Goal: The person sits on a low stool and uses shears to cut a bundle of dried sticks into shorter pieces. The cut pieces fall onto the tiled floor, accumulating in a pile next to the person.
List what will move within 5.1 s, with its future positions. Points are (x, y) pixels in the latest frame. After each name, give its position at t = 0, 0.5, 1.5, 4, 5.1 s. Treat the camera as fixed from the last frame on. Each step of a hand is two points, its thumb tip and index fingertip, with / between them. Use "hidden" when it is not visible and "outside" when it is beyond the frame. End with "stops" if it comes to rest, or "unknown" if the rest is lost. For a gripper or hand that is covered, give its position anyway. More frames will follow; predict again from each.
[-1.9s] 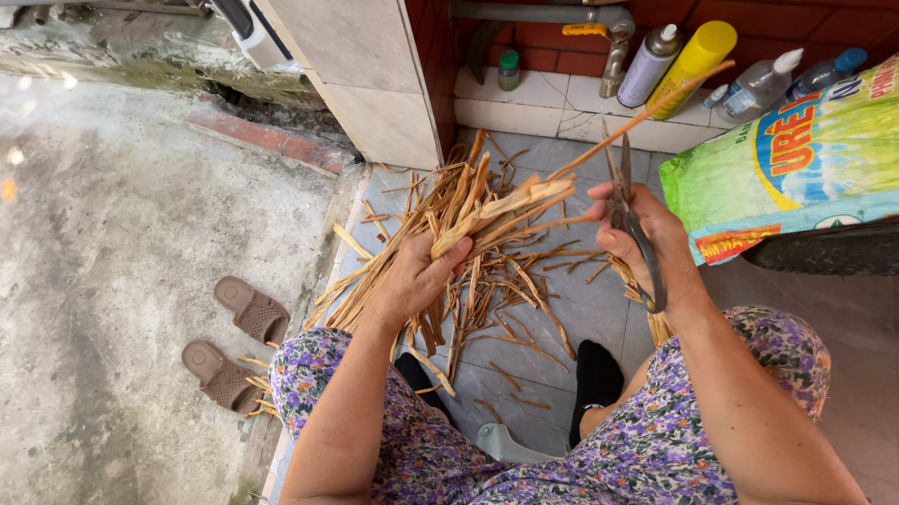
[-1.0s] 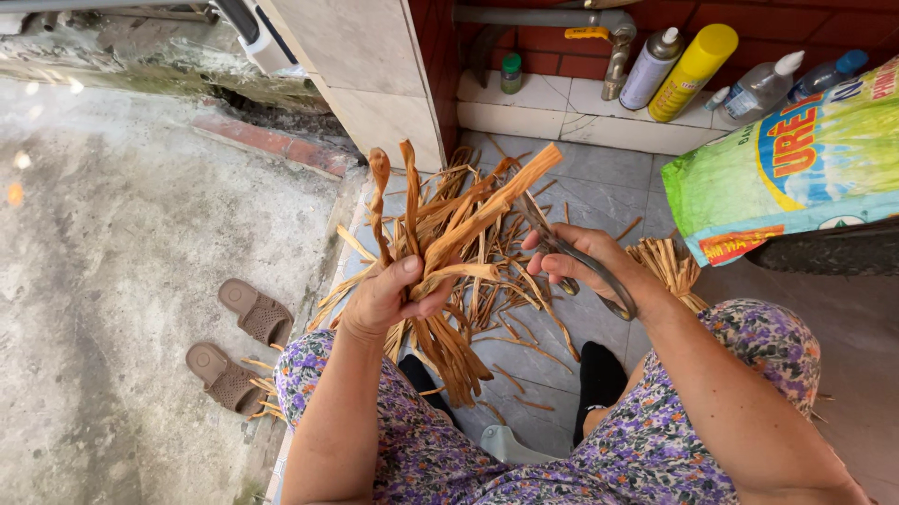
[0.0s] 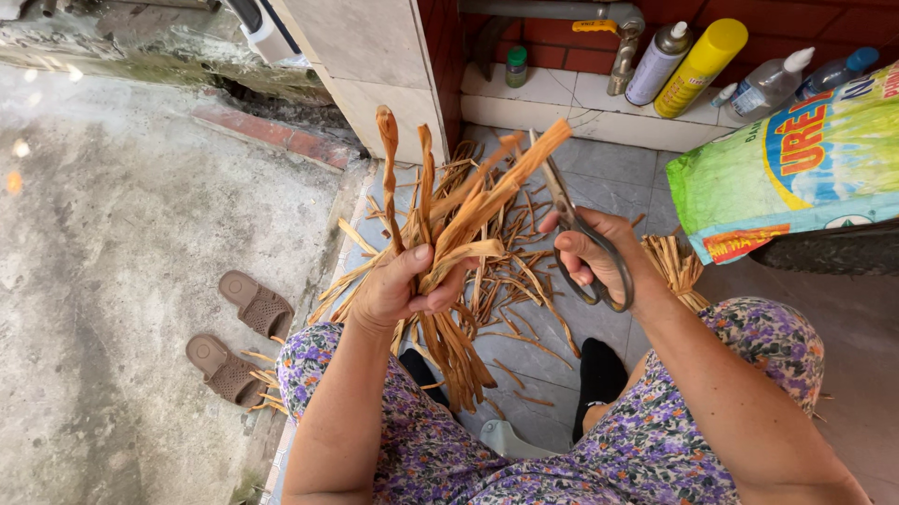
metal shears: (570, 219) (538, 258) (516, 235) (656, 230) (595, 157)
bundle of dried sticks: (426, 267) (435, 264) (480, 214) (276, 368) (276, 368)
left hand: (419, 249)/(472, 265) (430, 243)/(482, 262) (469, 172)/(486, 183) (366, 343)/(355, 330) (390, 284)/(380, 273)
right hand: (558, 239)/(550, 233) (530, 269)/(511, 264) (483, 269)/(497, 223) (655, 179)/(641, 185) (585, 172)/(578, 164)

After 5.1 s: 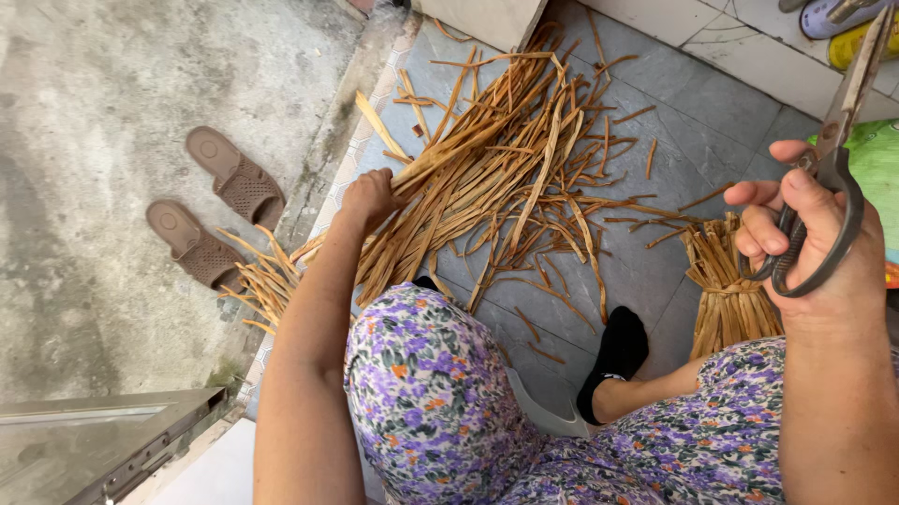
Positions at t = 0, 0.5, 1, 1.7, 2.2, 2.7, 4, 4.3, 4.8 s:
metal shears: (829, 161) (862, 164) (776, 220) (790, 245) (871, 218) outside (863, 223) (819, 220) outside
bundle of dried sticks: (407, 175) (384, 140) (477, 158) (738, 200) (641, 236) (645, 226) (652, 225) (653, 224) (639, 241)
left hand: (404, 202)/(391, 183) (394, 168)/(393, 144) (478, 54)/(506, 78) (626, 197)/(613, 186) (688, 267)/(691, 224) (669, 269)/(682, 209) (626, 238)/(632, 174) (620, 247)/(623, 180) (619, 272)/(618, 198)
right hand: (800, 179)/(785, 157) (824, 178)/(813, 166) (685, 249)/(758, 182) (709, 216)/(726, 177) (803, 219)/(804, 177) (878, 225)/outside (742, 249)/(889, 187) (726, 243)/(856, 177) (850, 210)/outside

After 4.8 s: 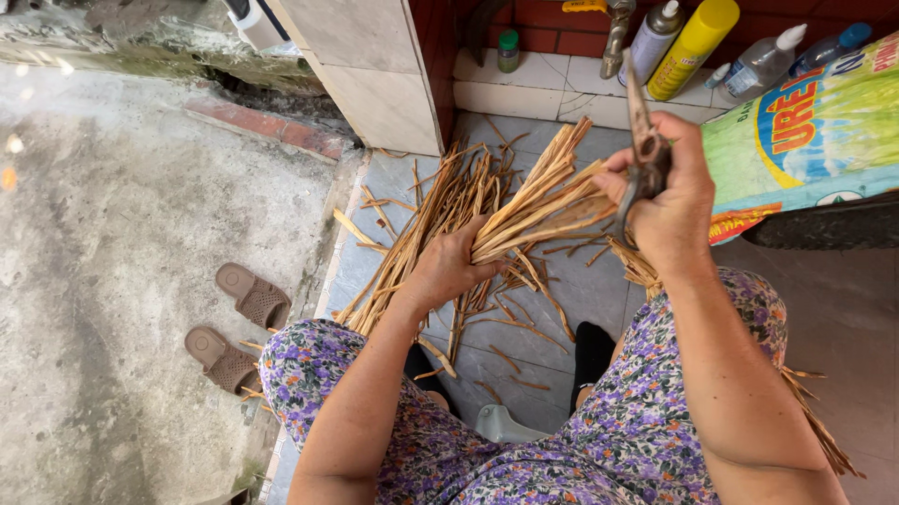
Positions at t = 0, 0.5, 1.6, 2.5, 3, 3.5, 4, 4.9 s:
metal shears: (646, 154) (619, 165) (708, 142) (601, 181) (572, 204) (610, 215) (594, 207) (585, 182)
bundle of dried sticks: (499, 236) (501, 237) (492, 240) (516, 250) (518, 253) (484, 241) (484, 246) (531, 222)
left hand: (507, 267)/(492, 219) (501, 265)/(488, 219) (505, 270)/(500, 245) (520, 291)/(538, 267) (539, 290)/(529, 220) (514, 268)/(504, 223) (510, 270)/(501, 213) (539, 254)/(511, 195)
right hand: (596, 177)/(641, 125) (585, 194)/(618, 139) (647, 163)/(686, 114) (574, 202)/(561, 172) (524, 224)/(534, 177) (574, 245)/(574, 164) (562, 241)/(567, 167) (529, 198)/(553, 158)

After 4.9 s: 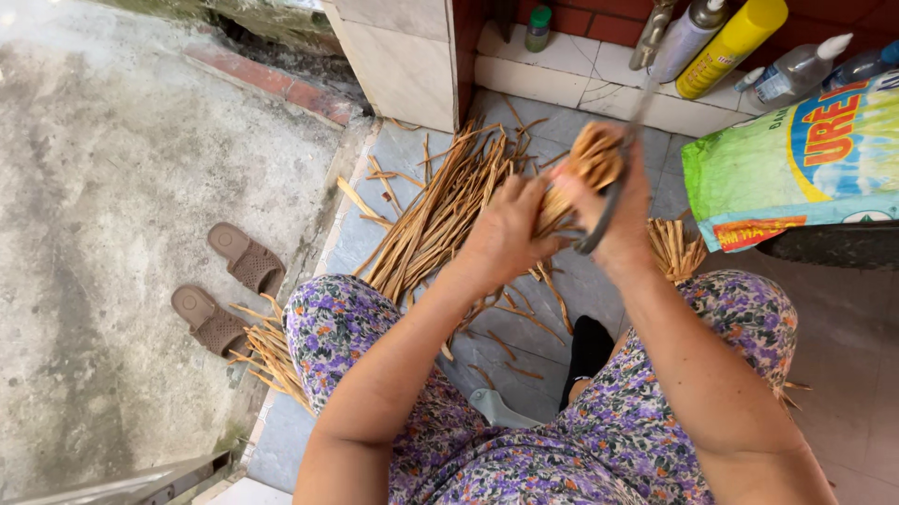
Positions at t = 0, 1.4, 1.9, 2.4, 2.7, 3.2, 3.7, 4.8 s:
metal shears: (622, 161) (543, 327) (641, 232) (602, 210) (607, 208) (597, 210) (588, 212) (621, 208)
bundle of dried sticks: (559, 199) (392, 186) (421, 164) (481, 172) (473, 173) (476, 174) (477, 172) (484, 188)
left hand: (563, 234)/(541, 169) (354, 95)/(381, 94) (427, 132)/(451, 150) (495, 169)/(486, 211) (493, 168)/(487, 203) (494, 171)/(484, 211) (495, 168)/(489, 203) (498, 193)/(483, 223)
right hand: (561, 173)/(591, 133) (554, 354)/(503, 289) (624, 230)/(620, 182) (572, 245)/(584, 185) (579, 244)/(591, 184) (564, 244)/(585, 187) (562, 248)/(586, 189) (589, 238)/(609, 187)

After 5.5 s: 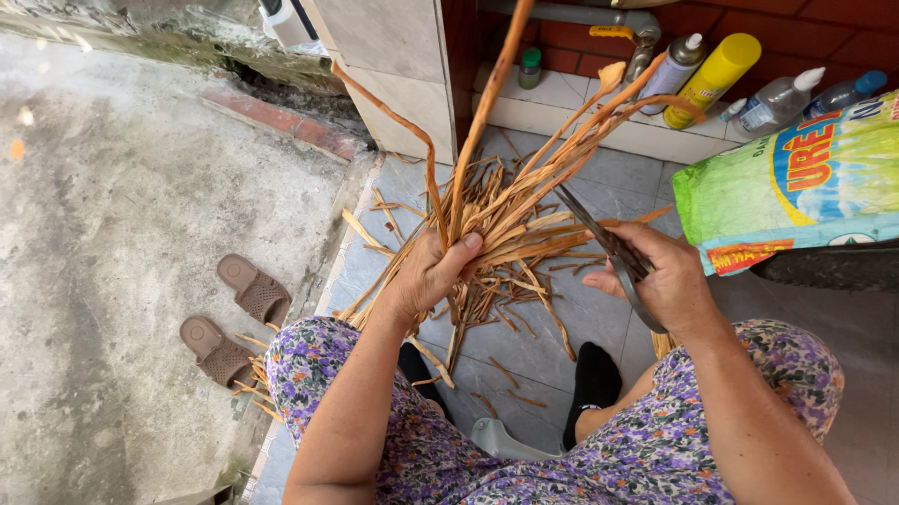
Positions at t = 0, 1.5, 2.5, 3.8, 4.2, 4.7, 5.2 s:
metal shears: (611, 247) (629, 257) (630, 262) (623, 263) (637, 239) (651, 235) (669, 232)
bundle of dried sticks: (471, 241) (463, 242) (464, 245) (417, 242) (425, 240) (379, 225) (478, 251)
left hand: (473, 235)/(470, 266) (474, 245)/(470, 251) (475, 252)/(461, 267) (427, 221)/(445, 218) (440, 221)/(451, 230) (373, 184)/(400, 183) (497, 252)/(490, 262)
right hand: (585, 283)/(603, 233) (605, 286)/(608, 235) (600, 286)/(605, 240) (596, 288)/(597, 250) (605, 261)/(611, 239) (624, 246)/(626, 224) (630, 247)/(643, 205)

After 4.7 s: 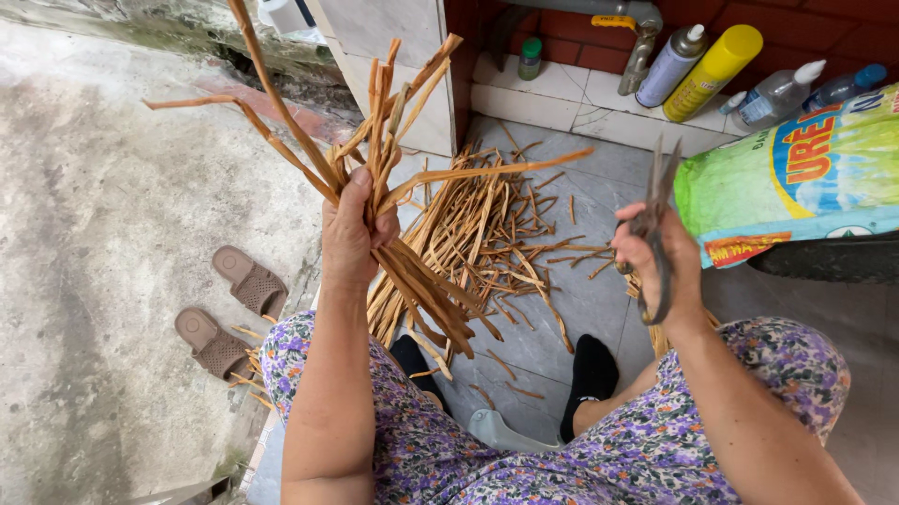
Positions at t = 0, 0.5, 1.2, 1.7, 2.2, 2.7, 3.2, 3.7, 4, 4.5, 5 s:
metal shears: (650, 227) (669, 223) (658, 228) (646, 227) (618, 250) (633, 237) (527, 247) (641, 187) (624, 205) hidden hidden
bundle of dried sticks: (372, 217) (473, 244) (459, 230) (467, 237) (469, 241) (482, 246) (499, 222) (598, 232) (507, 245) (250, 427) (341, 418)
left hand: (366, 175)/(394, 174) (494, 244)/(486, 254) (478, 226)/(469, 244) (488, 240)/(476, 242) (489, 249)/(472, 246) (504, 246)/(492, 233) (493, 173)/(508, 182) (609, 300)/(575, 219) (508, 275)/(508, 244) (276, 436)/(254, 434) (403, 449)/(385, 471)
right hand: (623, 238)/(625, 216) (629, 239)/(643, 197) (628, 243)/(630, 212) (614, 249)/(620, 229) (594, 282)/(599, 240) (602, 252)/(611, 234) (502, 291)/(529, 236) (608, 180)/(622, 161) (625, 181)/(608, 182) unknown

